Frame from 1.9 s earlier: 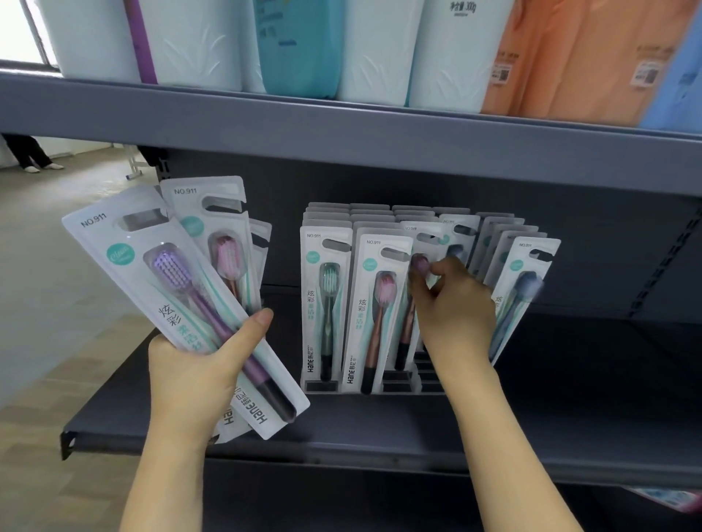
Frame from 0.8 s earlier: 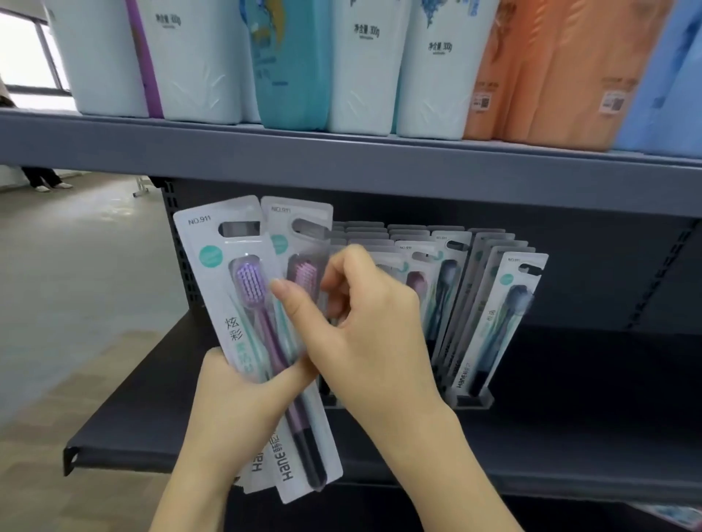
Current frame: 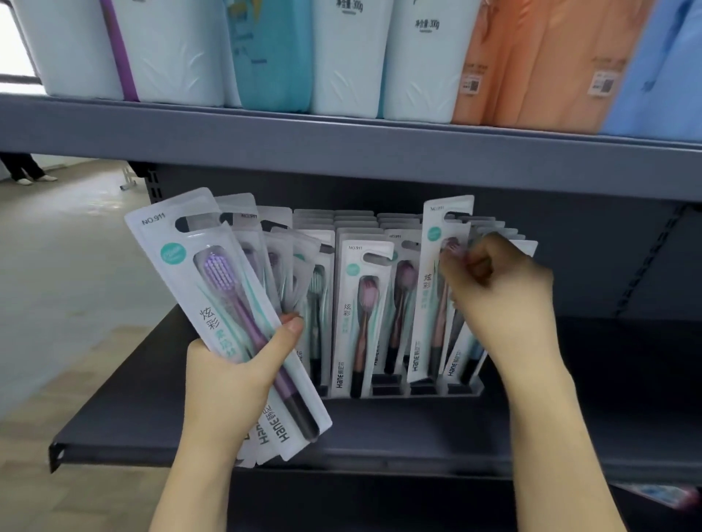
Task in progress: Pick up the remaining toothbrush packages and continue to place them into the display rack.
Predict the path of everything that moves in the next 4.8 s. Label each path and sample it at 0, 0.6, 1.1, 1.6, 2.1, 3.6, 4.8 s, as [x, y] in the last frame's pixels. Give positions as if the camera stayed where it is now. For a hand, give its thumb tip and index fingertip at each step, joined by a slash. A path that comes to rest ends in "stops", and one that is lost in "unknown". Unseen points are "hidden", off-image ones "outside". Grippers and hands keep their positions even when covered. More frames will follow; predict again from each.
bunch of purple toothbrush packages: [236, 327] [215, 316] [219, 317] [216, 317] [212, 315] [211, 329] [214, 322]
pink toothbrush package: [441, 291] [415, 299] [418, 298] [417, 301] [401, 310] [406, 288] hidden
pink toothbrush package: [362, 319] [362, 319] [362, 319] [362, 319] [362, 319] [353, 299] [399, 308]
purple toothbrush package: [298, 307] [275, 303] [279, 302] [277, 303] [273, 301] [278, 303] [280, 302]
left hand: [299, 320]/[298, 313] [277, 312]/[277, 308] [281, 313]/[274, 307] [276, 316]/[268, 309] [272, 313]/[270, 304] [264, 328]/[258, 304] [278, 324]/[272, 305]
right hand: [451, 246]/[464, 270] [422, 266]/[433, 291] [426, 265]/[437, 290] [430, 266]/[437, 291] [401, 278]/[415, 294] [352, 269]/[369, 285] [421, 276]/[430, 299]

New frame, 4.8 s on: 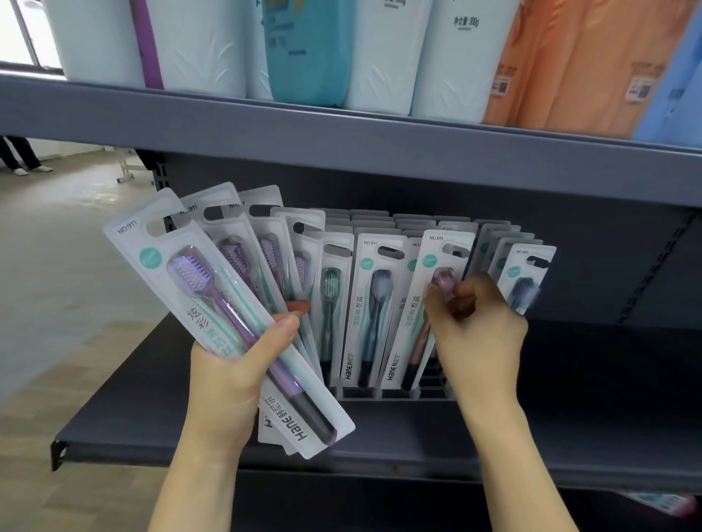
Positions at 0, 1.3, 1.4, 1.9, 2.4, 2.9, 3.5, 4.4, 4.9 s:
bunch of purple toothbrush packages: [236, 320] [234, 326] [227, 325] [224, 324] [225, 324] [230, 324] [229, 326] [229, 328] [255, 321]
blue toothbrush package: [374, 310] [374, 310] [371, 309] [367, 307] [374, 299] [383, 307] [377, 302] [374, 308] [472, 325]
purple toothbrush package: [303, 302] [298, 304] [291, 303] [289, 303] [290, 302] [293, 302] [292, 304] [295, 307] [319, 301]
left hand: [300, 324]/[295, 305] [288, 329]/[284, 305] [279, 326]/[283, 307] [278, 326]/[280, 306] [280, 324]/[279, 299] [300, 324]/[282, 303] [289, 329]/[281, 308] [285, 332]/[278, 308] [324, 327]/[311, 307]
right hand: [441, 278]/[449, 302] [368, 286]/[383, 285] [363, 289]/[386, 287] [369, 281]/[382, 282] [387, 252]/[394, 269] [377, 280]/[408, 263] [375, 279]/[390, 271] [393, 281]/[401, 263] [490, 274]/[495, 267]

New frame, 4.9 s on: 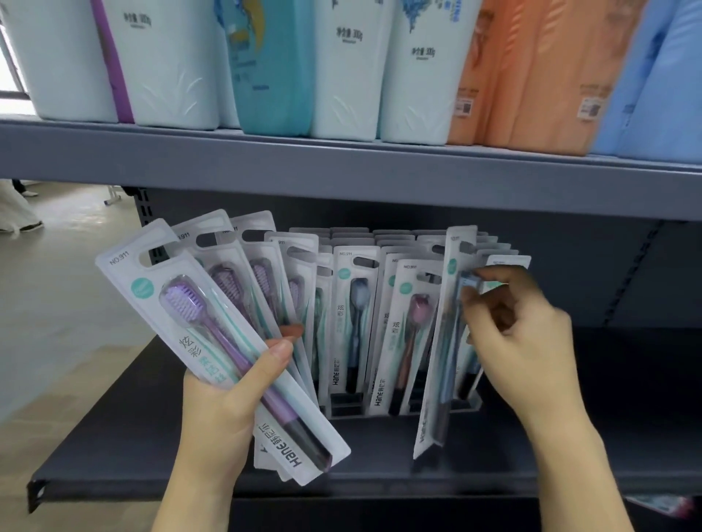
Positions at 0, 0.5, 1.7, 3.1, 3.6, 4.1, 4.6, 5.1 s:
bunch of purple toothbrush packages: [231, 348] [245, 349] [271, 336] [295, 325] [295, 324] [299, 324] [303, 324] [281, 324]
blue toothbrush package: [448, 340] [467, 304] [446, 298] [447, 298] [448, 300] [451, 301] [449, 311] [442, 319]
purple toothbrush package: [296, 324] [312, 324] [334, 313] [355, 303] [356, 302] [360, 303] [362, 304] [341, 303]
left hand: [302, 349]/[288, 330] [310, 350]/[303, 330] [332, 338]/[326, 318] [346, 322]/[350, 290] [345, 321]/[351, 292] [351, 321]/[357, 290] [354, 323]/[360, 291] [344, 320]/[337, 289]
right hand: [465, 288]/[469, 281] [481, 271]/[486, 268] [436, 231]/[438, 242] [439, 231]/[429, 231] [437, 235]/[427, 231] [435, 236]/[431, 235] [433, 250]/[430, 248] [425, 220]/[423, 222]

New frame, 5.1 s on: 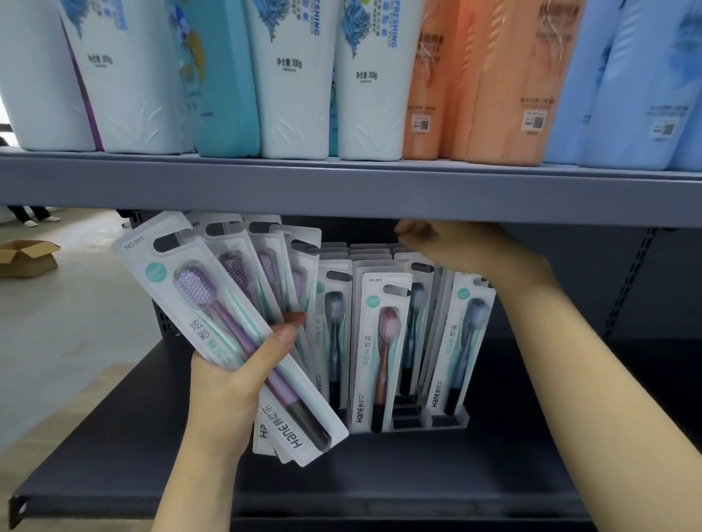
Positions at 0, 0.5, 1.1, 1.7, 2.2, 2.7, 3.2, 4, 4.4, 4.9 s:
bunch of purple toothbrush packages: [237, 336] [211, 336] [199, 340] [194, 343] [209, 338] [210, 342] [218, 343] [208, 342] [210, 340] [222, 336]
blue toothbrush package: [335, 333] [330, 333] [323, 321] [336, 348] [424, 371] [427, 332] [417, 318] [416, 325] stops
purple toothbrush package: [298, 315] [274, 315] [262, 319] [257, 323] [272, 321] [276, 323] [282, 324] [272, 326] [272, 324] [284, 318]
left hand: [303, 331]/[292, 300] [267, 332]/[267, 302] [254, 336]/[258, 325] [252, 337]/[248, 310] [270, 332]/[267, 303] [272, 337]/[273, 316] [276, 340]/[277, 317] [268, 339]/[269, 324] [275, 337]/[270, 318] [281, 331]/[280, 308]
right hand: [396, 233]/[396, 235] [327, 259]/[331, 254] [324, 249]/[333, 252] [349, 245]/[339, 249] [418, 255]/[408, 262] [445, 234]/[450, 249] [419, 244]/[412, 245] [413, 251]/[401, 253] [423, 244]/[411, 245] [421, 256]/[414, 260]

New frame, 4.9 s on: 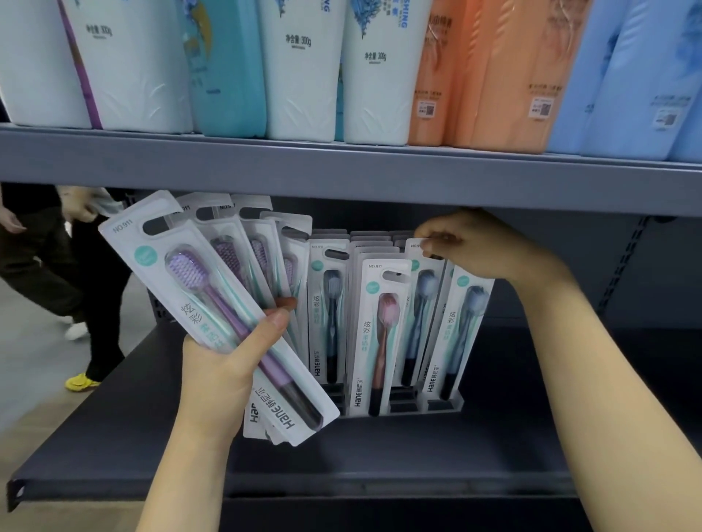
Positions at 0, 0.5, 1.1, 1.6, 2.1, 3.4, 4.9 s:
bunch of purple toothbrush packages: [227, 318] [239, 314] [229, 310] [211, 305] [196, 306] [220, 314] [257, 321]
blue toothbrush package: [420, 312] [412, 316] [404, 314] stops
blue toothbrush package: [330, 312] [330, 312] [329, 312] [328, 311] [319, 297] [293, 330] [472, 328]
purple toothbrush package: [288, 302] [299, 299] [284, 292] [271, 287] [258, 287] [263, 287] [305, 311]
left hand: [285, 314]/[286, 291] [296, 314]/[296, 286] [293, 302]/[279, 272] [276, 300]/[268, 276] [257, 303]/[255, 280] [287, 318]/[272, 305] [324, 311]/[317, 301]
right hand: [422, 243]/[414, 247] [407, 244]/[398, 245] [321, 245]/[322, 232] [338, 246]/[330, 235] [327, 225]/[329, 225] [288, 251]/[266, 249] [486, 296]/[499, 317]

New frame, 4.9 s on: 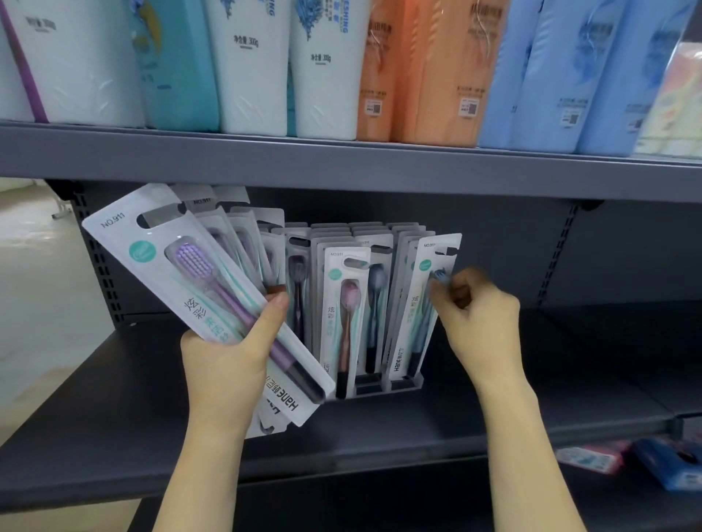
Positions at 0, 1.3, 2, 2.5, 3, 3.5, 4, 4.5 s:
bunch of purple toothbrush packages: [219, 307] [211, 311] [202, 331] [184, 329] [173, 327] [164, 322] [143, 316] [139, 318]
purple toothbrush package: [267, 296] [265, 301] [272, 307] [268, 303] [275, 297] [279, 293] [289, 279] [288, 306]
left hand: [285, 296]/[276, 286] [278, 305]/[267, 295] [249, 335]/[264, 309] [218, 336]/[245, 320] [198, 335]/[228, 326] [211, 335]/[227, 323] [206, 322]/[198, 294] [199, 329]/[196, 297]
right hand: [435, 278]/[447, 296] [423, 291]/[444, 297] [253, 278]/[292, 238] [249, 279]/[282, 242] [263, 264]/[297, 249] [282, 253]/[293, 277] [293, 252]/[301, 268] [288, 286]/[296, 296]

